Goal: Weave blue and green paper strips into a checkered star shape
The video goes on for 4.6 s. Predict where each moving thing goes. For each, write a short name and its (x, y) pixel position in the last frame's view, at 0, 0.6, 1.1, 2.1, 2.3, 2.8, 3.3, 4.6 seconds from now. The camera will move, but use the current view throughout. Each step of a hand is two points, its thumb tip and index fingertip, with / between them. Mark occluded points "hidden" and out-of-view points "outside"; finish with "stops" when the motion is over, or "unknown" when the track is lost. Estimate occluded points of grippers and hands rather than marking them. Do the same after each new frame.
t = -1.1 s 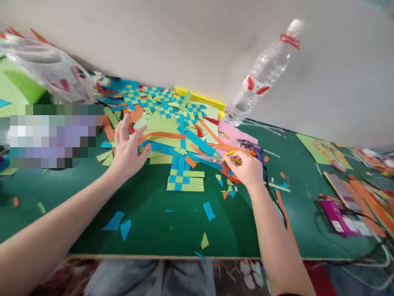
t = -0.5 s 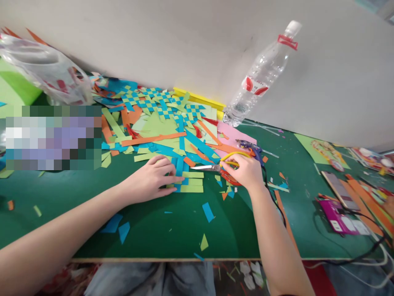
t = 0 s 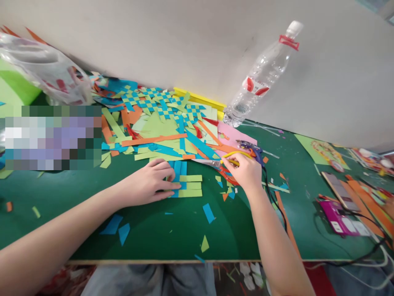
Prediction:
scissors with yellow and red handles: (219, 164) (213, 166) (223, 156) (226, 158) (223, 168) (217, 168) (216, 168) (214, 170)
left hand: (172, 190)/(181, 189) (171, 195)/(181, 196) (165, 192)/(177, 181) stops
right hand: (225, 159)/(230, 161) (219, 160)/(223, 163) (231, 154)/(232, 158) (231, 168)/(232, 154) (232, 174)/(228, 163) (226, 173)/(223, 161) (227, 171)/(222, 162) (225, 171)/(219, 163)

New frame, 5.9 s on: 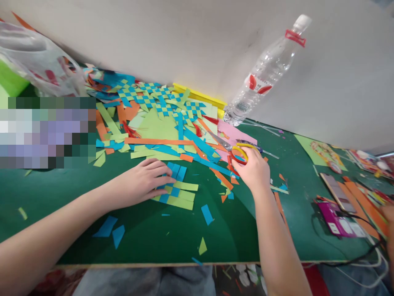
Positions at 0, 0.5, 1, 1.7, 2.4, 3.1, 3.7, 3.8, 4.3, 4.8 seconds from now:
scissors with yellow and red handles: (229, 148) (254, 141) (229, 149) (215, 161) stops
long orange paper strip: (158, 141) (181, 140) (191, 141) stops
left hand: (168, 191)/(174, 184) (164, 184)/(175, 188) (163, 185)/(176, 189) (169, 194)/(177, 187) (170, 192)/(177, 187) stops
right hand: (234, 158)/(239, 148) (249, 151)/(255, 148) (231, 160)/(237, 150) (221, 165)/(223, 159) (209, 182)/(206, 184) (210, 180)/(210, 168) (232, 155)/(218, 161) (230, 156)/(216, 165) (224, 160)/(219, 151) (222, 163)/(215, 159)

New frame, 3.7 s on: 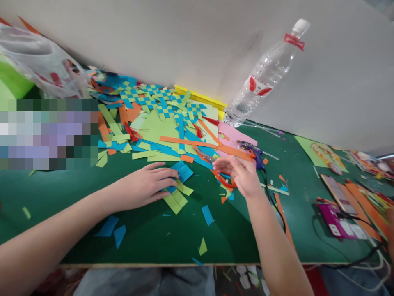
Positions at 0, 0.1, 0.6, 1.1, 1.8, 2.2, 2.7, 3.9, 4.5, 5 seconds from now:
left hand: (170, 192)/(178, 189) (170, 192)/(178, 189) (169, 192)/(179, 188) (170, 190)/(181, 185) (170, 186)/(175, 178) (169, 186)/(180, 179) (166, 182)/(180, 179) (174, 181)/(183, 177) (174, 183)/(184, 176) (175, 185)/(185, 176)
right hand: (232, 156)/(218, 162) (230, 157)/(216, 166) (224, 161)/(220, 152) (222, 164)/(215, 159) (193, 191)/(188, 178) (194, 194)/(191, 187) (195, 190)/(192, 182) (194, 192)/(188, 175) (193, 196)/(188, 180) (198, 184)/(193, 172)

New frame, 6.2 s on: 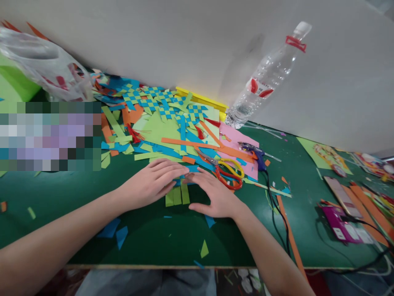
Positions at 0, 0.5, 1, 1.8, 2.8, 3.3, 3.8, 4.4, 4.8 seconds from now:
dark blue hot glue gun: (256, 152) (256, 152) (256, 152) (256, 152) (257, 152) (261, 150) (238, 148) (212, 155) (209, 157)
left hand: (174, 181)/(188, 173) (173, 183)/(183, 179) (174, 183)/(184, 180) (172, 182)/(183, 179) (171, 182)/(178, 182) (169, 179)/(177, 179) stops
right hand: (190, 209)/(185, 179) (190, 208)/(185, 176) (191, 200)/(185, 177) (220, 168)/(211, 161) (260, 160)/(266, 157) (264, 160)/(267, 156) (234, 160)/(244, 150) (220, 167)/(225, 152) (218, 168)/(219, 154)

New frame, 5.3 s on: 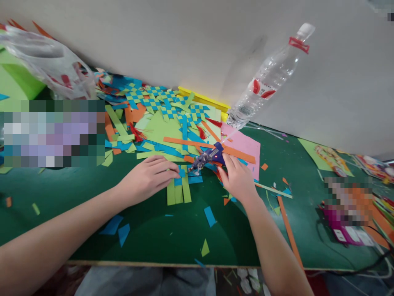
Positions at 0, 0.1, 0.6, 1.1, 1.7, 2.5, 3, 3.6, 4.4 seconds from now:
dark blue hot glue gun: (211, 156) (211, 156) (211, 156) (212, 156) (245, 145) (258, 150) (253, 149) stops
left hand: (172, 177)/(177, 178) (172, 177)/(177, 178) (171, 177)/(178, 178) (172, 177)/(177, 178) (172, 178)/(180, 178) (174, 180)/(184, 177) (174, 179)/(180, 177) (176, 186)/(181, 186) (175, 194)/(185, 192)
right hand: (221, 167)/(221, 154) (221, 167)/(221, 154) (222, 167)/(222, 153) (223, 168)/(223, 153) (246, 159)/(256, 145) (252, 157)/(263, 154) (229, 170)/(232, 166) (228, 177)/(229, 168) (224, 168)/(229, 167)

